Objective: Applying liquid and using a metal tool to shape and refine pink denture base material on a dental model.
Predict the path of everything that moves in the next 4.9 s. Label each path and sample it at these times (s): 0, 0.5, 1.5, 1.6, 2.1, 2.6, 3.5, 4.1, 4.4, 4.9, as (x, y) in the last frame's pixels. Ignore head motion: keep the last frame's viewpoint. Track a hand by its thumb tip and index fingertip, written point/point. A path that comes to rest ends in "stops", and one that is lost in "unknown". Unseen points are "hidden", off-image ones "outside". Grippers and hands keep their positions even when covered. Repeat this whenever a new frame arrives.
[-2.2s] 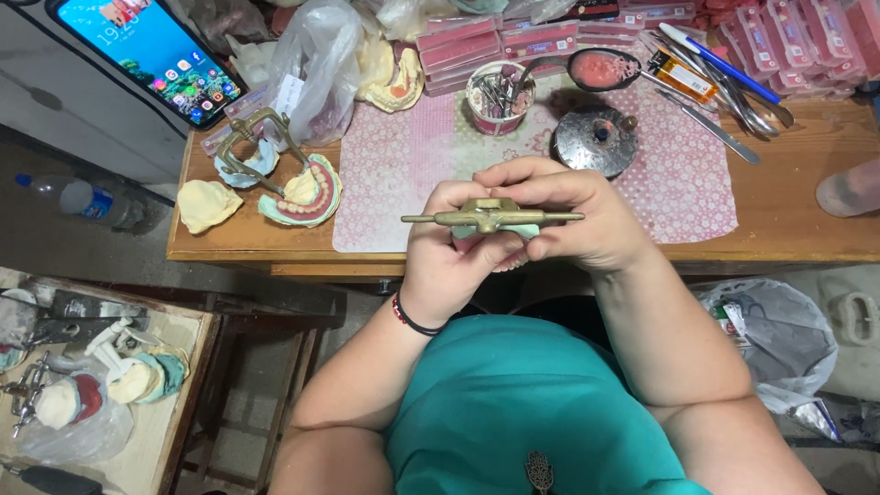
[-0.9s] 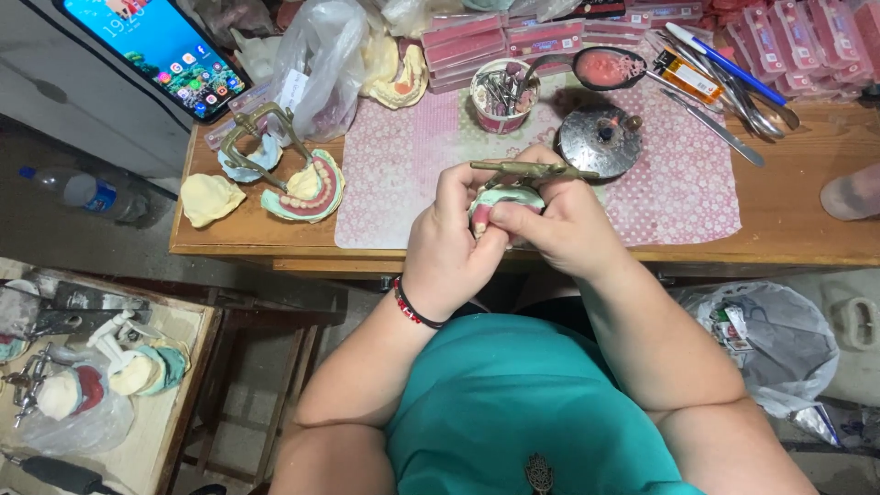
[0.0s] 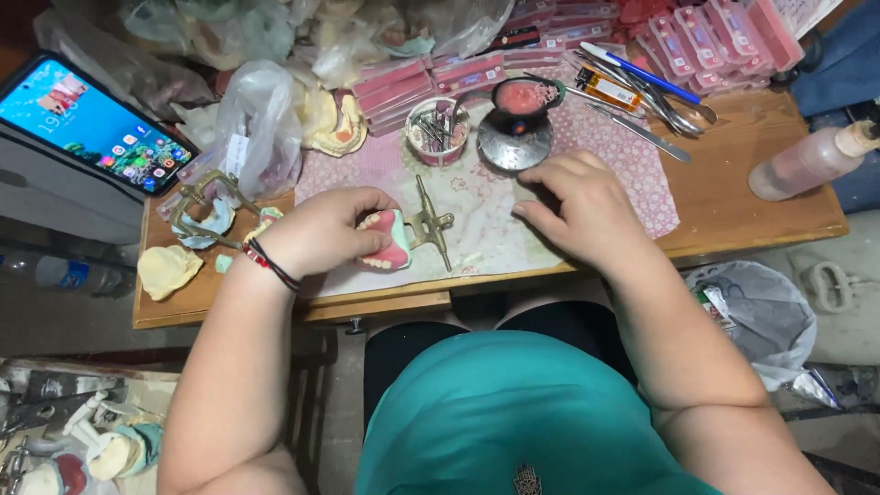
upper denture model on brass hinge piece: (397, 238) (410, 232) (410, 232) (410, 232) (410, 232) (410, 232) (378, 254) (233, 237) (239, 225) (239, 225)
lower plaster model on brass articulator frame: (231, 220) (231, 220) (231, 220) (231, 220) (231, 220) (231, 220) (228, 252) (144, 309) (179, 302) (269, 260)
pink lower denture: (261, 263) (261, 263) (261, 263) (261, 263) (261, 263) (261, 263) (236, 278) (171, 347) (205, 345) (297, 304)
left hand: (383, 239)/(391, 214) (448, 179)/(477, 46) (435, 184)/(475, 78) (441, 213)/(471, 126) (442, 290)/(440, 243) (178, 282)/(170, 255) (280, 273)/(141, 258) (229, 327)/(4, 380) (257, 326)/(50, 371) (327, 301)/(171, 306)
right hand: (520, 206)/(523, 179) (527, 198)/(547, 173) (498, 257)/(508, 191) (511, 232)/(534, 168) (653, 245)/(739, 197) unknown

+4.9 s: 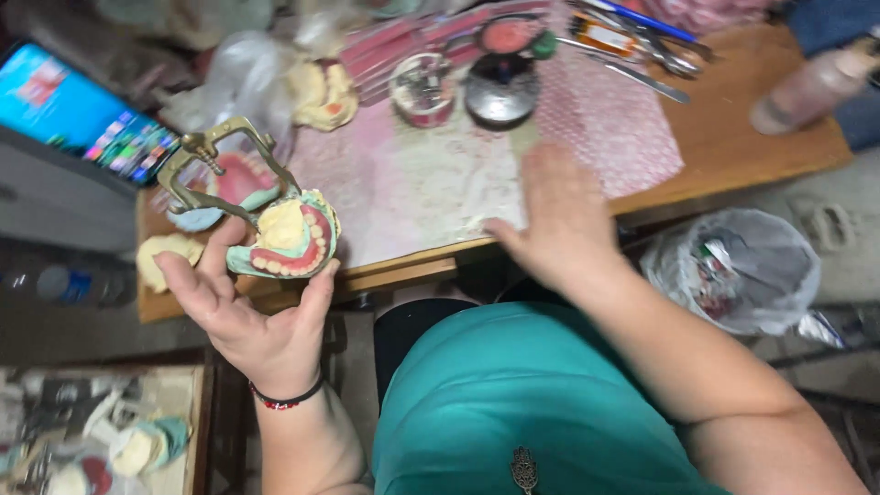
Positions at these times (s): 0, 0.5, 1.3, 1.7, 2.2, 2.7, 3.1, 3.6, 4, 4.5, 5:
lower plaster model on brass articulator frame: (268, 217) (402, 183) (402, 190) (413, 202) (401, 208) (268, 214) (309, 191) (386, 190) (385, 186) (378, 157) (390, 176)
pink lower denture: (301, 253) (414, 211) (415, 222) (405, 208) (400, 219) (297, 245) (342, 210) (411, 201) (413, 199) (410, 154) (373, 113)
translucent squeeze bottle with nozzle: (811, 91) (811, 91) (811, 91) (811, 91) (811, 91) (811, 91) (811, 91) (811, 91) (811, 91) (791, 97) (554, 139)
left hand: (330, 261)/(174, 262) (430, 230)/(366, 175) (417, 236)/(372, 206) (393, 232)/(328, 222) (398, 237)/(317, 195) (318, 246)/(223, 195) (349, 230)/(266, 178) (399, 212)/(355, 210) (416, 228)/(402, 207) (413, 184)/(401, 171) (359, 138)/(364, 134)
right hand: (489, 223)/(532, 146) (803, 170)/(800, 182) (434, 211)/(423, 170) (445, 207)/(442, 151) (432, 222)/(434, 163) (409, 260)/(435, 176) (388, 312)/(368, 288) (530, 159)/(524, 158) (652, 136)/(658, 141) (761, 95)/(841, 65) (566, 113)/(565, 102)

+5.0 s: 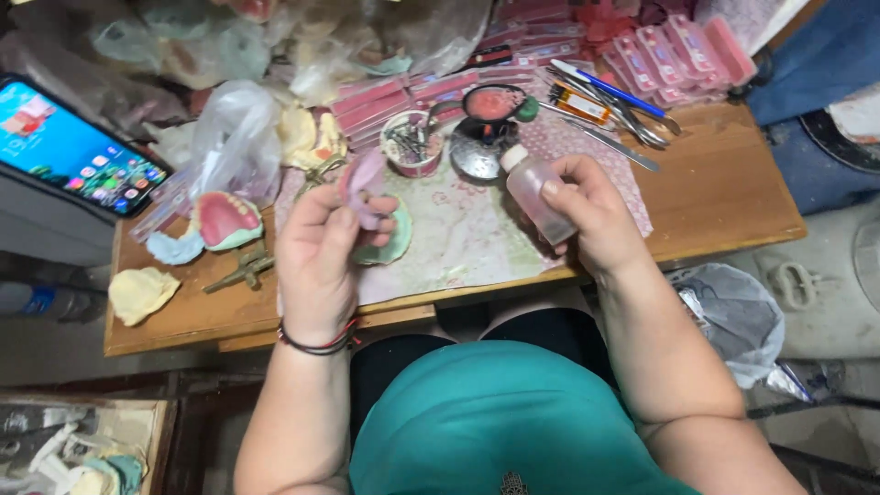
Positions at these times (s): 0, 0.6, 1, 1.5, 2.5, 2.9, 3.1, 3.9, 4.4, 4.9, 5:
pink lower denture: (363, 187) (371, 142) (379, 153) (386, 161) (393, 169) (395, 172) (386, 166) (389, 166) stops
translucent squeeze bottle with nozzle: (538, 195) (527, 182) (526, 184) (524, 185) (477, 208) (468, 206) (479, 221) (513, 185) stops
left hand: (348, 205)/(353, 199) (375, 184)/(369, 163) (368, 187)/(368, 158) (382, 199)/(372, 160) (390, 206)/(373, 170) (389, 207)/(376, 173) (383, 203)/(367, 167) (387, 204)/(370, 169) stops
right hand: (547, 186)/(547, 173) (540, 170)/(540, 166) (537, 173)/(539, 166) (535, 175)/(537, 168) (471, 242)/(482, 170) (449, 236)/(463, 176) (474, 235)/(480, 188) (524, 170)/(527, 172) stops

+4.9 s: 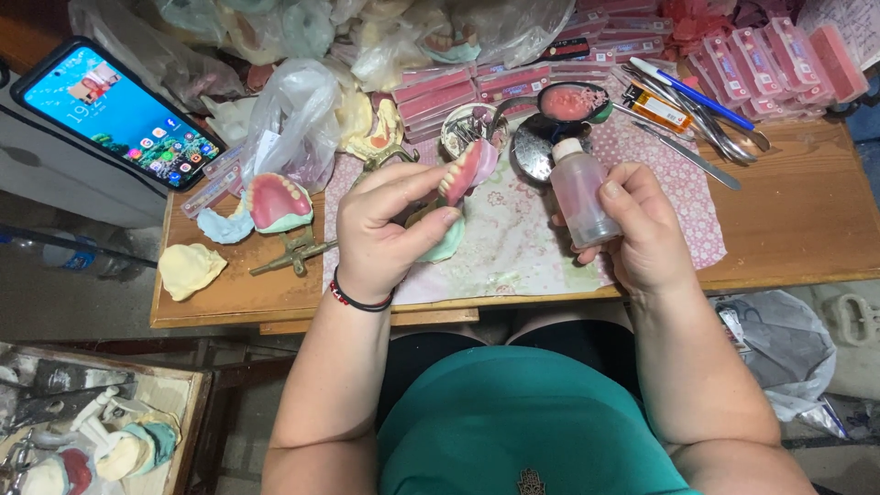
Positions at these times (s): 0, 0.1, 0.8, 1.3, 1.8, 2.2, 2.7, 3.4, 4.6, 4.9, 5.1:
lower plaster model on brass articulator frame: (433, 231) (433, 231) (433, 231) (433, 231) (433, 231) (433, 231) (433, 231) (433, 231) (417, 214) stops
pink lower denture: (469, 169) (468, 169) (472, 173) (471, 172) (470, 171) (466, 170) (420, 159) (420, 162) (445, 222) stops
translucent squeeze bottle with nozzle: (582, 194) (582, 194) (532, 208) (530, 209) (530, 223) (536, 228) (494, 235) (519, 232) (744, 185) stops
left hand: (459, 208)/(448, 170) (459, 208)/(448, 171) (458, 209)/(449, 171) (457, 210)/(447, 171) (457, 209)/(445, 168) (453, 212)/(443, 170) (418, 192)/(412, 169) (415, 193)/(412, 171) (449, 247)/(448, 239) (446, 248)/(447, 244) (445, 254)/(442, 243)
right hand: (606, 181)/(604, 182) (606, 182)/(603, 182) (516, 248)/(549, 173) (513, 243)/(545, 179) (517, 249)/(548, 189) (526, 252)/(558, 192) (473, 263)/(504, 198) (503, 248)/(524, 202) (547, 263)/(549, 247) (469, 243)/(459, 228) (455, 244)/(447, 234)

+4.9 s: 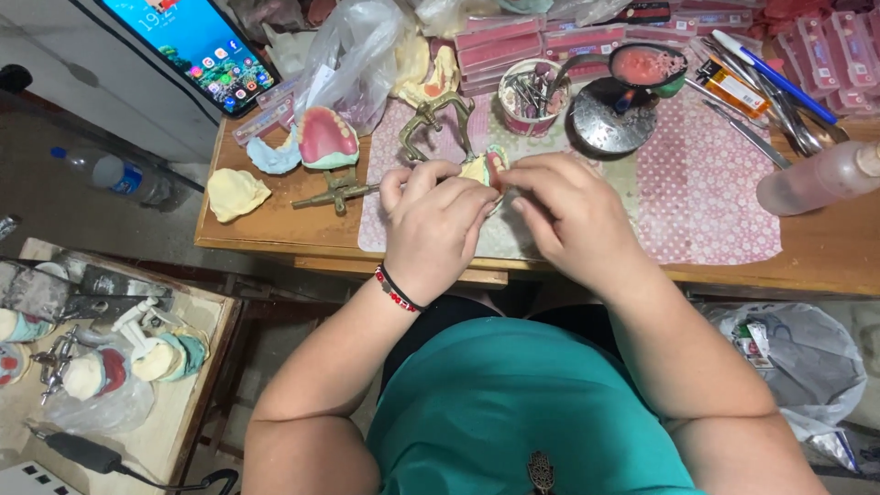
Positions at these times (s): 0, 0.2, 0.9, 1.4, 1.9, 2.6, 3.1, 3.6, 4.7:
lower plaster model on brass articulator frame: (466, 162) (463, 162) (467, 168) (472, 162) (468, 181) (464, 182) (479, 205) (514, 230) (524, 180)
pink lower denture: (495, 169) (494, 167) (480, 199) (485, 183) (475, 195) (482, 193) (488, 219) (517, 227) (520, 180)
translucent squeeze bottle with nozzle: (818, 179) (818, 179) (818, 179) (818, 179) (818, 179) (818, 179) (818, 179) (818, 179) outside
left hand: (492, 198)/(493, 194) (489, 204)/(489, 193) (464, 209)/(454, 188) (471, 197)/(455, 185) (496, 145)/(483, 151) (475, 115)/(488, 106) (494, 255)/(483, 186) (544, 278)/(535, 208) (537, 210)/(538, 155)
right hand: (517, 195)/(509, 179) (502, 195)/(495, 183) (485, 195)/(488, 194) (483, 194)/(486, 197) (482, 200)/(483, 189) (480, 227)/(505, 140) (472, 253)/(519, 129) (506, 277)/(584, 141) outside

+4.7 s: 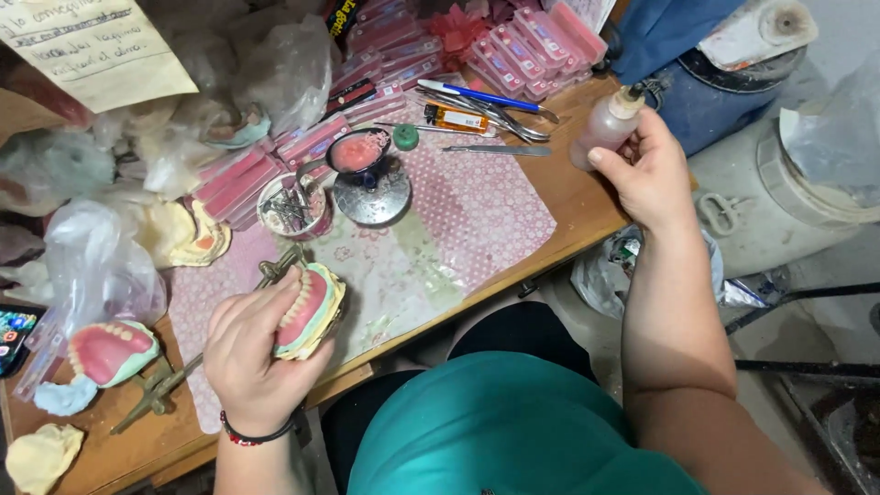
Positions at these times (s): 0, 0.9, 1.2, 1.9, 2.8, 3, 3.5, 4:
translucent squeeze bottle with nozzle: (608, 128) (619, 113) stops
thin metal sculpting tool: hidden hidden hidden hidden hidden (497, 132) (529, 71) (457, 69)
blue and white pen: (478, 96) (478, 96) (478, 96) (460, 84) (476, 65) (473, 63) (469, 78) (469, 78)
right hand: (593, 150)/(605, 112) (507, 112)/(500, 112) (500, 119)/(498, 106) (497, 101)/(479, 94) (491, 112)/(506, 109) (479, 107)/(500, 107) (530, 79)/(512, 78) (453, 131)/(461, 110)

